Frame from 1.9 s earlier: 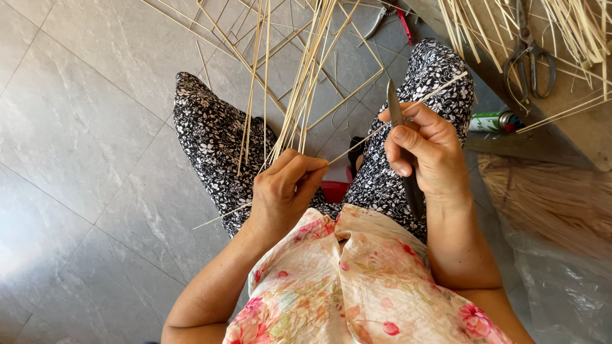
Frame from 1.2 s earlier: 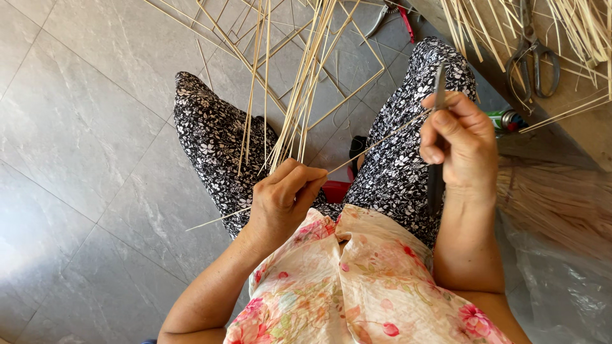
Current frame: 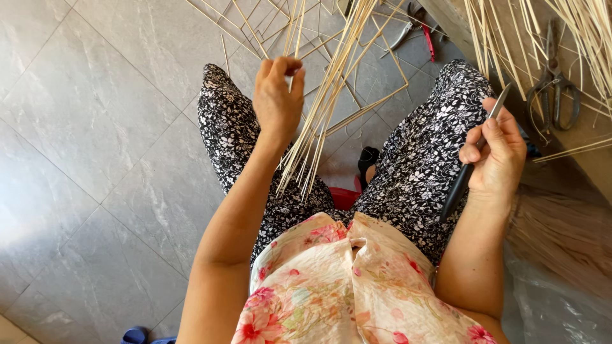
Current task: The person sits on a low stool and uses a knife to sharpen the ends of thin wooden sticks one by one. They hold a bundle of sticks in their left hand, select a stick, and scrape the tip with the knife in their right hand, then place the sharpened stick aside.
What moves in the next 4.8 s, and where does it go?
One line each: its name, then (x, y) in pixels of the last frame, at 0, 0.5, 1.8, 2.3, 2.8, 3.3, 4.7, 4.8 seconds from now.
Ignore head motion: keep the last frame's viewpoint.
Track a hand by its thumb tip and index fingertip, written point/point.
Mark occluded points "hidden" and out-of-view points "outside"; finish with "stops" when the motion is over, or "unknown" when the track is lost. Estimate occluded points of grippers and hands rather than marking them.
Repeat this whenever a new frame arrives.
black-handled knife: (475, 153) (474, 151) (392, 181) (396, 173) (434, 160) (383, 180) (434, 164) (403, 180)
thin wooden stick: (295, 53) (285, 69) (334, 106) (300, 125) (376, 127) (419, 124) (406, 118) (396, 122)
left hand: (302, 68)/(297, 68) (298, 82)/(289, 84) (336, 129)/(334, 126) (352, 129)/(357, 120) (307, 143)/(309, 136) (351, 159)/(348, 155) (339, 163)/(337, 163) (346, 159)/(345, 162)
right hand: (492, 118)/(490, 104) (489, 114)/(484, 104) (384, 163)/(366, 146) (403, 148)/(392, 110) (443, 140)/(434, 103) (370, 167)/(362, 138) (431, 138)/(421, 106) (398, 160)/(386, 124)

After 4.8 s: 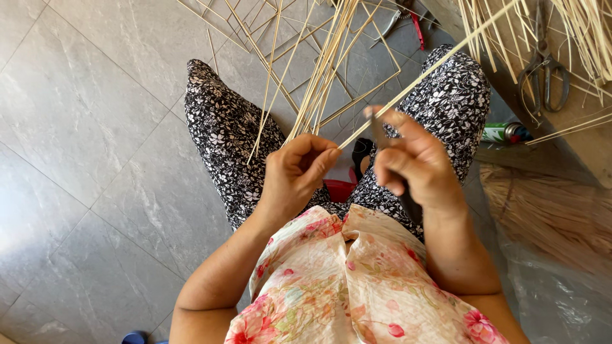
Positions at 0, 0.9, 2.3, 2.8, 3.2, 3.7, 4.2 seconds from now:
black-handled knife: (393, 170) (367, 183) (374, 180) (373, 175) (377, 171) (372, 178) (367, 179)
thin wooden stick: (382, 112) (382, 123) (391, 126) (382, 131) (382, 133) (363, 127) (357, 129)
left hand: (335, 153)/(334, 155) (334, 156)/(341, 166) (336, 165)/(339, 178) (333, 168)/(338, 179) (334, 170)/(340, 181) (331, 159)/(336, 165) (337, 153)/(341, 157)
right hand: (386, 150)/(373, 115) (353, 173)/(340, 151) (360, 171)/(350, 154) (364, 165)/(354, 153) (369, 163)/(358, 157) (361, 168)/(355, 130) (358, 171)/(350, 126)

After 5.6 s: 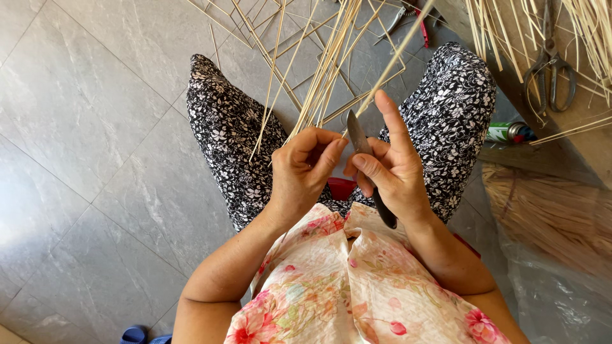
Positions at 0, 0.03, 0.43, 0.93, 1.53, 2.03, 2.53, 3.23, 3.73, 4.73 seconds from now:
black-handled knife: (370, 169) (370, 169) (379, 165) (463, 133) (519, 145) (425, 152) (433, 145) (478, 133) (386, 173) (382, 172)
thin wooden stick: (356, 117) (358, 117) (362, 119) (409, 118) (356, 109) (389, 111) (389, 111) (404, 104) (385, 109) (391, 127)
left hand: (340, 143)/(342, 143) (340, 143)/(342, 142) (341, 149)/(347, 137) (338, 164)/(345, 158) (321, 150)/(328, 145) (339, 158)/(345, 155) (339, 159)/(345, 155) (334, 155)/(339, 153) (344, 142)/(347, 140) (350, 156)/(354, 163)
right hand: (358, 156)/(379, 97) (357, 156)/(380, 96) (363, 155)/(366, 116) (474, 106)/(496, 71) (538, 114)/(554, 93) (450, 128)/(418, 69) (458, 122)/(441, 74) (525, 99)/(539, 62) (380, 160)/(371, 118) (372, 162)/(368, 138)

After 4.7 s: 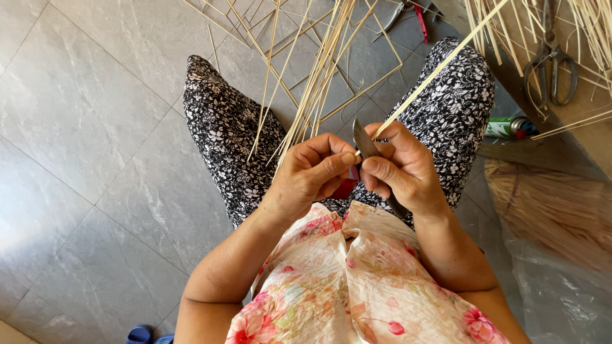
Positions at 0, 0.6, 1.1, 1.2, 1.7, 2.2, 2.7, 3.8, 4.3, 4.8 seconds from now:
black-handled knife: (379, 170) (379, 171) (380, 171) (380, 171) (382, 169) (384, 167) (398, 166) (382, 166) (378, 172) (375, 175)
thin wooden stick: (387, 124) (387, 127) (406, 119) (404, 121) (399, 124) (407, 122) (407, 118) (394, 125) (384, 121) (363, 123)
left hand: (346, 154)/(351, 161) (346, 159)/(350, 166) (351, 150)/(356, 166) (351, 152)/(355, 167) (350, 155)/(353, 169) (350, 158)/(356, 171) (338, 159)/(344, 172) (347, 162)/(351, 176) (337, 155)/(342, 168) (334, 148)/(338, 159)
right hand: (369, 160)/(365, 135) (369, 161)/(364, 143) (370, 162)/(365, 143) (369, 161)/(365, 145) (372, 160)/(367, 148) (375, 160)/(372, 148) (391, 158)/(385, 124) (378, 154)/(370, 144) (368, 166)/(364, 122) (363, 170)/(358, 120)

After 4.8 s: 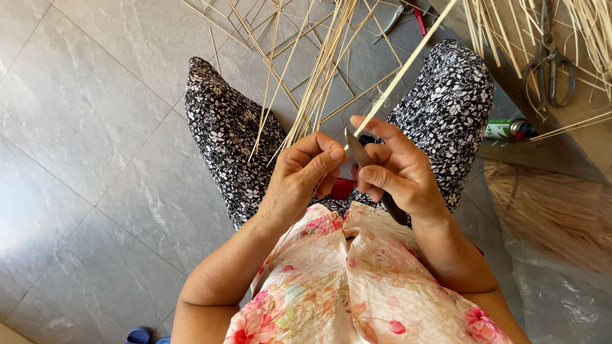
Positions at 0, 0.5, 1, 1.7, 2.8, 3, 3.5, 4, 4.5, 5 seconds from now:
black-handled knife: (375, 176) (378, 175) (376, 179) (378, 176) (384, 169) (383, 168) (394, 155) (489, 132) (523, 160) (500, 155)
thin wooden stick: (363, 124) (373, 127) (382, 124) (397, 117) (401, 115) (383, 113) (393, 112) (401, 122) (293, 88) (312, 69)
left hand: (335, 149)/(339, 160) (337, 155)/(344, 167) (343, 146)/(350, 161) (345, 149)/(348, 170) (344, 149)/(347, 166) (340, 143)/(343, 160) (339, 147)/(343, 162) (326, 158)/(324, 173) (281, 108)/(288, 111) (315, 69)/(311, 69)
right hand: (363, 171)/(359, 122) (366, 167)/(360, 132) (362, 170)/(360, 140) (368, 168)/(365, 143) (369, 164)/(376, 119) (366, 165)/(408, 95) (379, 150)/(385, 116) (504, 103)/(519, 69) (554, 123)/(560, 110) (520, 121)/(528, 103)

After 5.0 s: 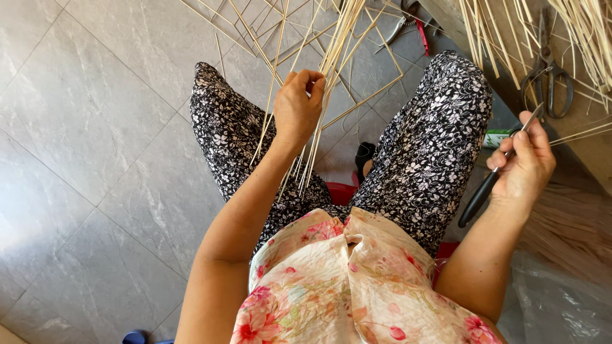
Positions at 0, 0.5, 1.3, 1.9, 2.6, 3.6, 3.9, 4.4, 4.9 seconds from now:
black-handled knife: (500, 165) (423, 164) (372, 164) (399, 154) (453, 140) (399, 153) (366, 171) (405, 148) (448, 138)
thin wooden stick: (288, 75) (278, 63) (350, 104) (378, 117) (284, 107) (358, 118) (351, 129) (329, 144) (309, 104)
left hand: (320, 78)/(316, 78) (297, 77)/(289, 77) (340, 137)/(337, 131) (325, 167)/(324, 162) (290, 118)/(293, 111) (316, 138)/(317, 132) (327, 144)/(327, 140) (310, 155)/(309, 152) (287, 125)/(291, 114)
right hand: (520, 132)/(528, 115) (427, 134)/(421, 130) (357, 144)/(349, 113) (387, 132)/(378, 112) (465, 103)/(455, 90) (393, 131)/(385, 96) (348, 154)/(340, 129) (398, 124)/(389, 104) (462, 97)/(457, 78)

